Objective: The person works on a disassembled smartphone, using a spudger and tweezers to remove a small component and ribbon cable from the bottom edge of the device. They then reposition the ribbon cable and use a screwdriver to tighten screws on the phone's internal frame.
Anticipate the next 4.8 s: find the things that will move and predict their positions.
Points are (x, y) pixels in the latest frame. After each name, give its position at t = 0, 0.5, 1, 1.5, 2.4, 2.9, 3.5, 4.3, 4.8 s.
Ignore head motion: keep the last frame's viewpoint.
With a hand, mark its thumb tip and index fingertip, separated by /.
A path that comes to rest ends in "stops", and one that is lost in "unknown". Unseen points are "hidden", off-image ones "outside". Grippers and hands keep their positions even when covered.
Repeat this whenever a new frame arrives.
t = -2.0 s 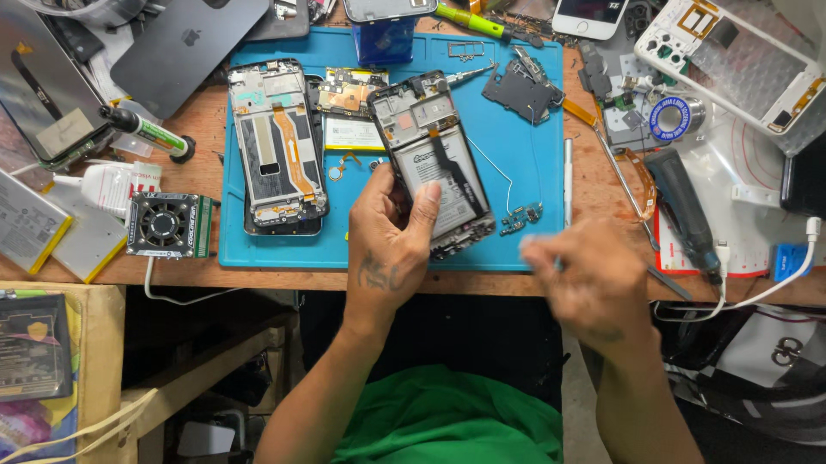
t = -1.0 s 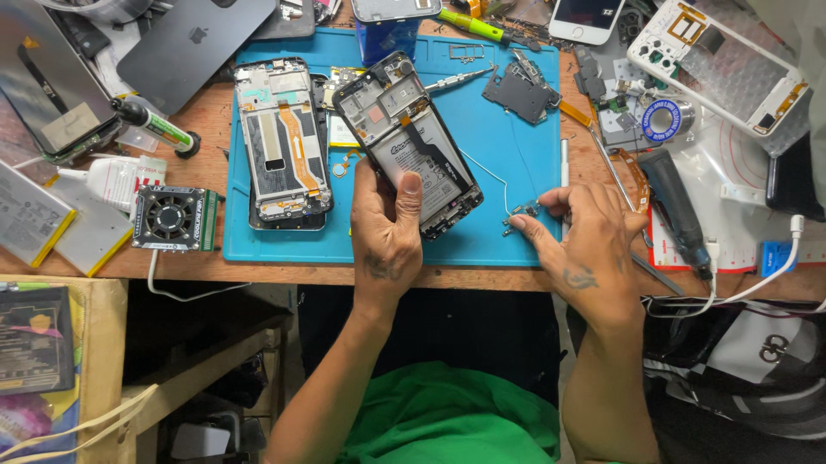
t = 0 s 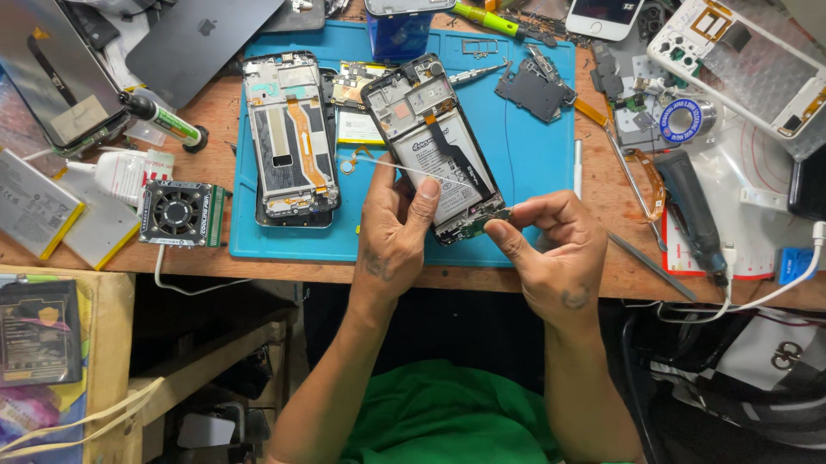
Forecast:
opened phone with white battery: (434, 148) (432, 149) (430, 148) (434, 146) (453, 128) (452, 132) (448, 138) (442, 138) (448, 144)
left hand: (432, 182)/(430, 148) (430, 181)/(432, 154) (430, 182)/(430, 149) (429, 185)/(431, 147) (470, 218)/(448, 150) (469, 222)/(447, 157) stops
right hand: (492, 226)/(516, 214) (483, 219)/(508, 208) (476, 221)/(506, 212) (481, 225)/(502, 188) (495, 225)/(510, 199) (497, 225)/(509, 203) (494, 227)/(505, 204) (502, 227)/(503, 204) (514, 208)/(509, 184)

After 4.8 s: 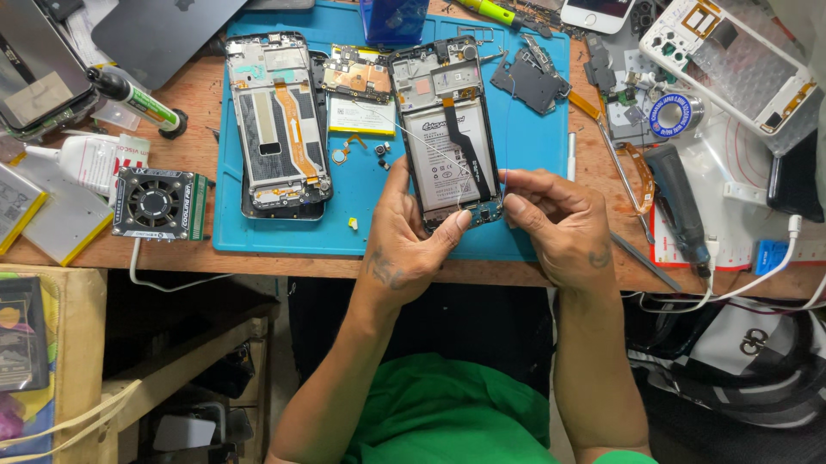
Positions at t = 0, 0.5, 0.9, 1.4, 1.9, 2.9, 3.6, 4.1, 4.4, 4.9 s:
opened phone with white battery: (447, 134) (445, 133) (442, 135) (446, 136) (450, 135) (456, 139) (472, 157) (480, 172) (480, 178) (483, 168)
small circuit board with antenna wires: (481, 214) (481, 213) (479, 213) (480, 214) (479, 215) (482, 221) (480, 232) (490, 245) stops
left hand: (468, 216)/(442, 149) (468, 216)/(443, 154) (467, 217)/(443, 154) (468, 218)/(445, 155) (471, 219)/(447, 152) (471, 222)/(450, 154) (481, 232)/(465, 158) (493, 238)/(466, 164) (494, 239)/(470, 171) (464, 234)/(419, 160)
right hand: (510, 201)/(505, 176) (505, 204)/(508, 184) (503, 206)/(506, 190) (503, 209)/(507, 193) (504, 203)/(514, 193) (511, 210)/(515, 199) (633, 214)/(638, 205) (497, 258)/(507, 238) (499, 256)/(507, 238) (506, 259)/(510, 245)

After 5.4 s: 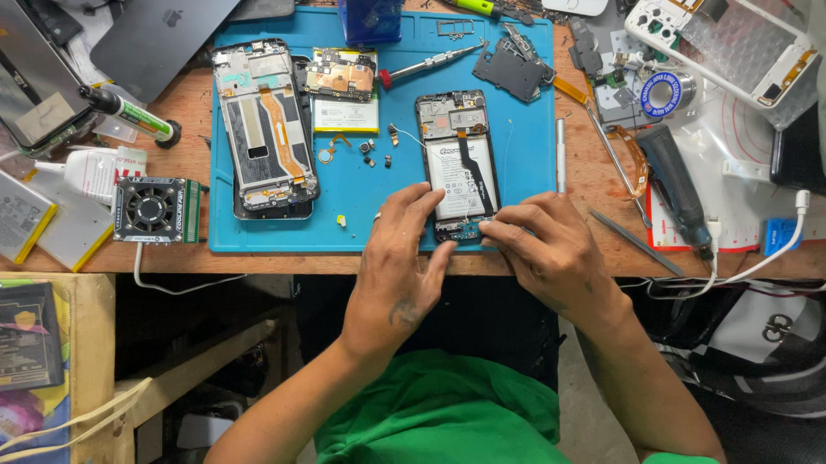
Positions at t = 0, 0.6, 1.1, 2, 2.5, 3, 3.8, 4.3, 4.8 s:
small circuit board with antenna wires: (466, 231) (478, 218) stops
metal tweezers: (635, 241) (635, 241) (636, 223) (611, 213) (591, 202) (571, 244) (613, 228) (574, 233) (562, 232)
silver craft knife: (560, 161) (560, 161) (560, 161) (560, 161) (567, 149) (580, 160) stops
left hand: (453, 243)/(440, 186) (462, 239)/(455, 215) (469, 245)/(474, 224) (463, 250)/(490, 214) stops
right hand: (491, 243)/(484, 223) (623, 204)/(630, 196) (623, 228)/(634, 219) (586, 233)/(583, 215) (552, 213)/(554, 193) (520, 236)/(539, 227) (567, 221)/(575, 215) (525, 227)/(540, 228) (520, 225)/(534, 229)

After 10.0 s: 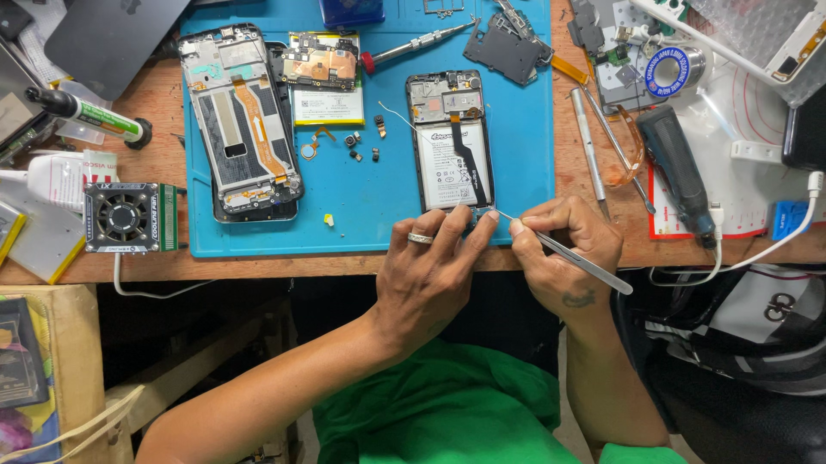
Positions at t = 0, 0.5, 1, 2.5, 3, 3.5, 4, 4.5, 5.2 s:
metal tweezers: (564, 251) (563, 253) (565, 249) (563, 241) (567, 232) (587, 213) (578, 197) (573, 207) (568, 202)
right hand: (517, 220)/(530, 228) (515, 221)/(530, 229) (517, 221)/(530, 226) (515, 214)/(528, 219) (519, 214)/(525, 207) (533, 206)/(543, 190) (517, 189)/(538, 176) (515, 197)/(529, 198) (505, 195)/(519, 191)

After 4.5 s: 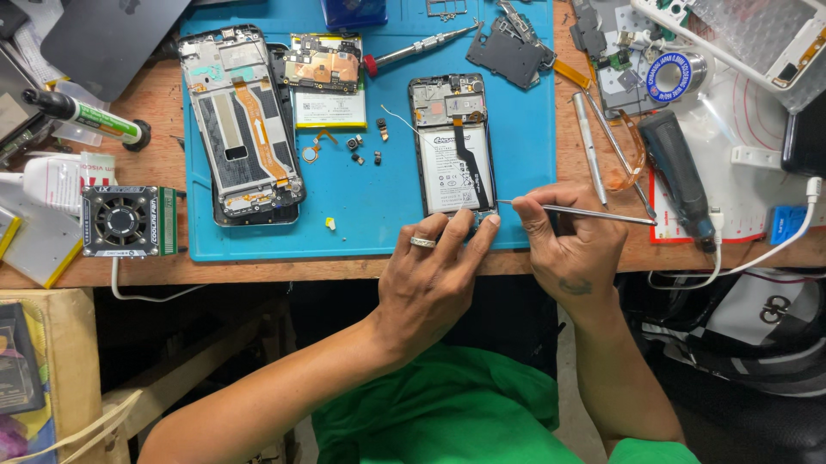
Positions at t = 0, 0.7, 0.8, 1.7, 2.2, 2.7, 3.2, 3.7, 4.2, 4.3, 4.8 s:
metal tweezers: (577, 211) (573, 206) (573, 206) (576, 196) (564, 189) (570, 179) (565, 163) (556, 162) (565, 158) (558, 160) (566, 159)
right hand: (519, 201)/(533, 202) (510, 199)/(524, 195) (512, 197)/(526, 194) (517, 190)/(529, 189) (504, 188)/(519, 182) (509, 179)/(520, 176) (503, 171)/(519, 170) (499, 173)/(517, 169) (506, 163)/(517, 165) (498, 167)/(515, 166) (506, 161)/(518, 163)

